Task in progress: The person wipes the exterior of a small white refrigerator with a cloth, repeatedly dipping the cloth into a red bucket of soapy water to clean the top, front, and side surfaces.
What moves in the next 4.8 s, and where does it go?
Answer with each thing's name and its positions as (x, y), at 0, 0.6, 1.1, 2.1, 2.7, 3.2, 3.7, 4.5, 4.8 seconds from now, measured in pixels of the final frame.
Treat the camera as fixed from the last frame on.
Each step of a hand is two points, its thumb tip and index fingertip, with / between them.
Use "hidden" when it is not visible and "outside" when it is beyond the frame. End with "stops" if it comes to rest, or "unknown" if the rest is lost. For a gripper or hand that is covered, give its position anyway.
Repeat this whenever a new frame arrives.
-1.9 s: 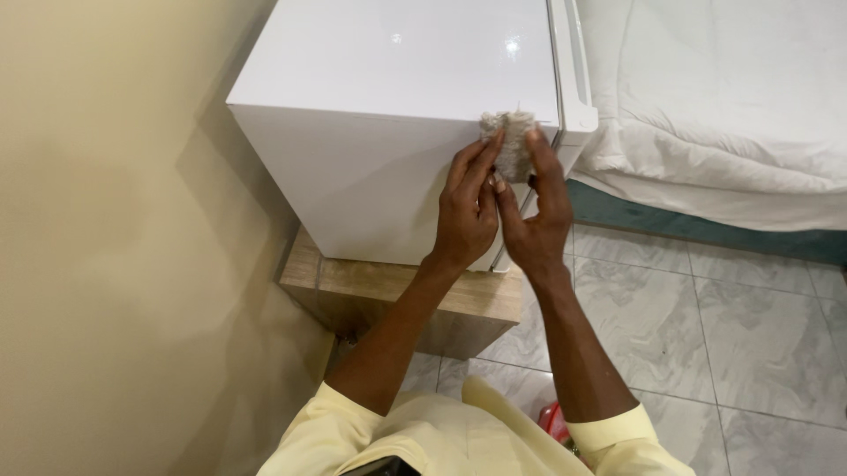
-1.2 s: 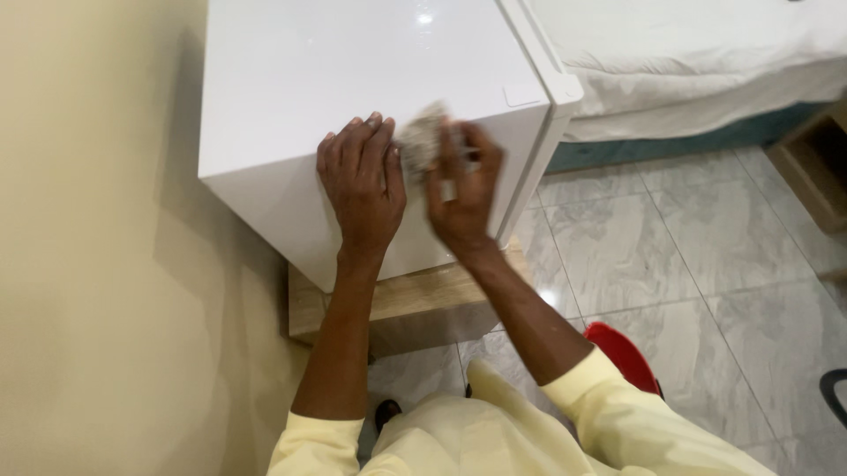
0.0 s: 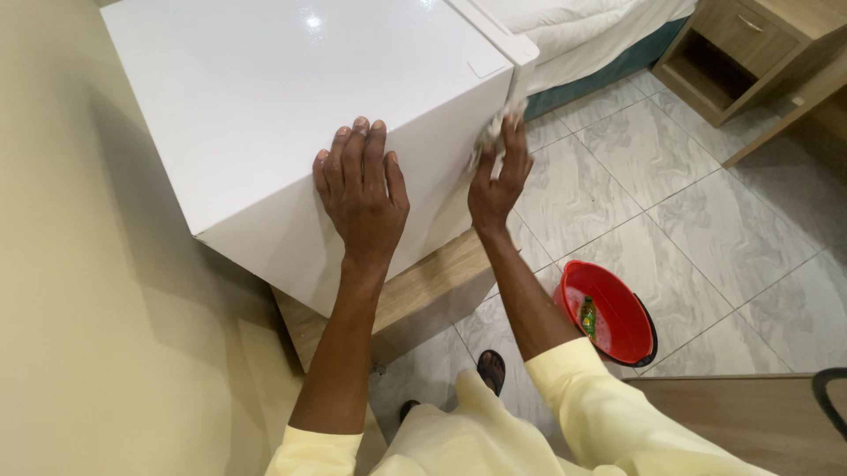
small off-white cloth: (494, 135) (473, 208) (465, 223) (443, 252) (506, 136) (449, 245) (420, 202) (517, 56) (403, 86)
left hand: (389, 154)/(379, 126) (393, 157)/(382, 126) (388, 163)/(384, 131) (383, 165)/(382, 130) (384, 166)/(380, 132) (383, 159)/(380, 126) (372, 163)/(371, 124) (369, 170)/(372, 127) (351, 180)/(348, 131)
right hand: (488, 144)/(507, 117) (471, 209)/(484, 187) (450, 233)/(467, 208) (439, 241)/(436, 236) (482, 183)/(502, 134) (433, 254)/(448, 235) (422, 222)/(436, 195) (528, 66)/(512, 39) (399, 96)/(397, 82)

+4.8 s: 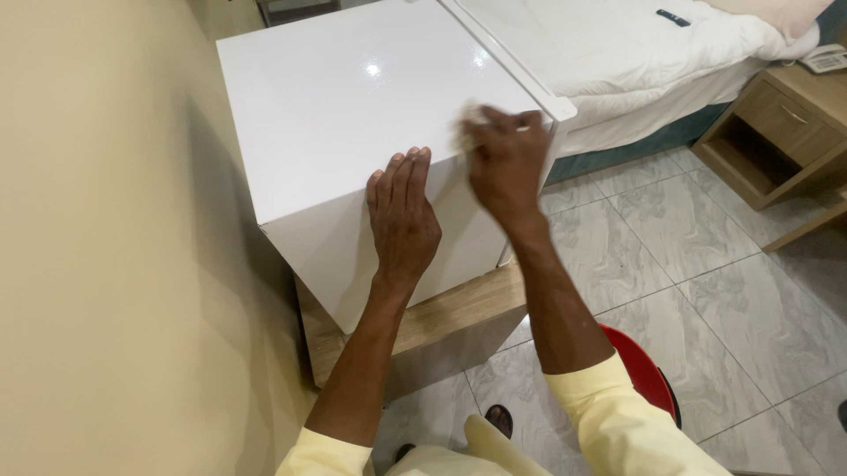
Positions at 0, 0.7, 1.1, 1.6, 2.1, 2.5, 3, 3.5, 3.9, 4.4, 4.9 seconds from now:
small off-white cloth: (470, 127) (446, 108) (329, 167) (442, 124) (292, 178) (481, 107) (238, 166) (461, 99) (453, 106) (475, 75) (487, 60)
left hand: (416, 193)/(423, 154) (316, 183)/(314, 169) (293, 198)/(282, 180) (290, 203)/(267, 187) (243, 210)/(235, 181) (250, 207)/(249, 192) (232, 202)/(223, 184) (330, 173)/(327, 155) (433, 127)/(437, 103) (462, 130)/(468, 101) (440, 139)/(439, 122)
right hand: (466, 135)/(465, 123) (462, 112)/(446, 101) (354, 185)/(339, 173) (453, 138)/(440, 131) (316, 205)/(296, 196) (486, 119)/(482, 111) (254, 203)/(242, 184) (457, 114)/(457, 106) (465, 125)/(457, 117) (483, 92)/(468, 84) (506, 62)/(485, 55)

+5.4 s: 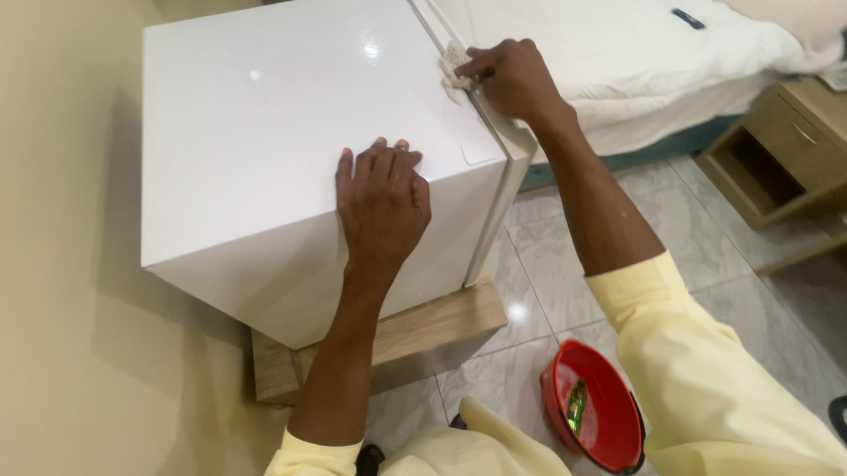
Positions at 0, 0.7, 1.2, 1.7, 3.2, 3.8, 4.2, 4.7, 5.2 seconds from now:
small off-white cloth: (457, 70) (460, 70) (398, 21) (377, 7) (436, 65) (445, 89) (228, 163) (440, 55) (242, 142)
left hand: (408, 174)/(413, 157) (406, 157)/(412, 146) (402, 146)/(406, 133) (392, 154)/(396, 142) (376, 133)/(382, 119) (208, 171)/(195, 157) (213, 190)/(185, 171) (216, 193)/(213, 172) (232, 192)/(225, 173)
right hand: (486, 76)/(461, 68) (487, 89)/(472, 94) (421, 24)/(401, 25) (397, 11)/(383, 13) (463, 76)/(442, 70) (460, 96)/(445, 95) (258, 192)/(234, 188) (462, 64)/(456, 70) (276, 167)/(248, 163)

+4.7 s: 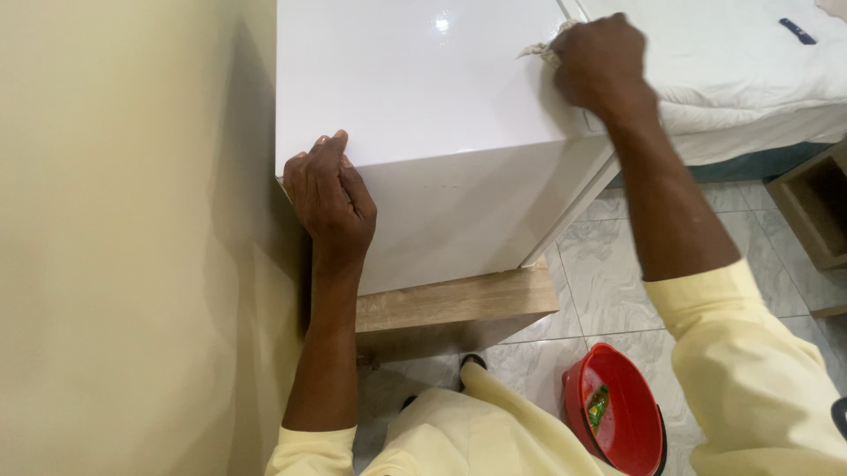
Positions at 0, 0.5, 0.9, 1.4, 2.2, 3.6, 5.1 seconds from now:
small off-white cloth: (553, 49) (361, 111) (548, 39) (337, 94) (472, 14) (399, 135) (552, 47)
left hand: (340, 157)/(343, 136) (356, 158)/(353, 139) (354, 164)/(344, 148) (348, 155)/(341, 139) (332, 188)/(326, 173) (282, 198)/(269, 159) (499, 145)/(502, 125)
right hand: (575, 61)/(565, 66) (390, 140)/(361, 133) (560, 56)/(546, 56) (379, 113)/(341, 110) (490, 21)/(478, 18) (437, 138)/(402, 147) (585, 50)/(556, 44)

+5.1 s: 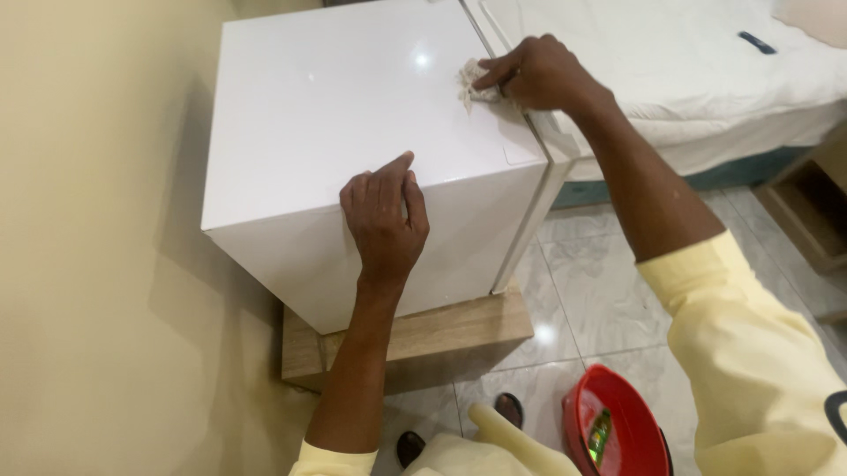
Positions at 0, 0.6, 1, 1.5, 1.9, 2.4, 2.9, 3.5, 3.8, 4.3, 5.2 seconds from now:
small off-white cloth: (478, 81) (513, 82) (493, 57) (500, 13) (444, 7) (478, 58) (529, 61) (522, 119) (546, 184) (489, 73) outside
left hand: (408, 174)/(408, 157) (362, 130)/(362, 117) (382, 75)/(380, 65) (486, 28)/(458, 20) (480, 83)/(449, 72) (457, 146)/(444, 143) (474, 161)/(449, 157) (474, 178)/(444, 171) (486, 174)/(455, 167) (482, 188)/(457, 178) (474, 68)/(449, 74)
right hand: (508, 82)/(481, 79) (529, 87)/(511, 71) (496, 53)/(484, 44) (496, 19)/outside outside (473, 63)/(472, 46) (529, 71)/(517, 49) (528, 124)/(520, 111) (557, 186)/(570, 193) (501, 80)/(496, 63) outside

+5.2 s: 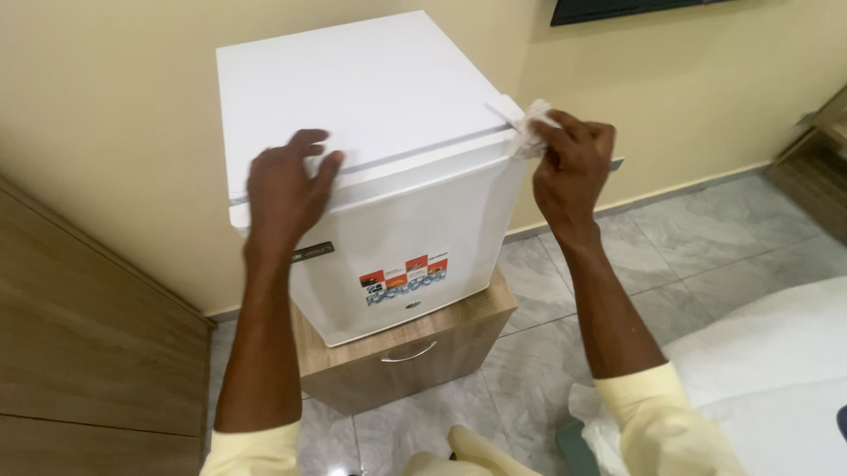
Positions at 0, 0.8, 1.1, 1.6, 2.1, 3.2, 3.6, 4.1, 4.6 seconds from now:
small off-white cloth: (532, 130) (433, 114) (516, 97) (471, 66) (539, 156) (542, 104) (479, 34) (451, 1) (423, 106)
left hand: (338, 157)/(321, 137) (421, 126)/(418, 97) (419, 120)/(415, 93) (420, 126)/(411, 105) (515, 86)/(500, 78) (539, 85)/(523, 84) (537, 77)/(520, 73) (526, 61)/(513, 57) (510, 46)/(480, 59)
right hand: (552, 145)/(532, 123) (467, 122)/(432, 112) (532, 120)/(506, 109) (481, 78)/(468, 62) (545, 167)/(541, 137) (547, 131)/(548, 97) (496, 52)/(476, 32) (469, 13)/outside (431, 112)/(416, 96)

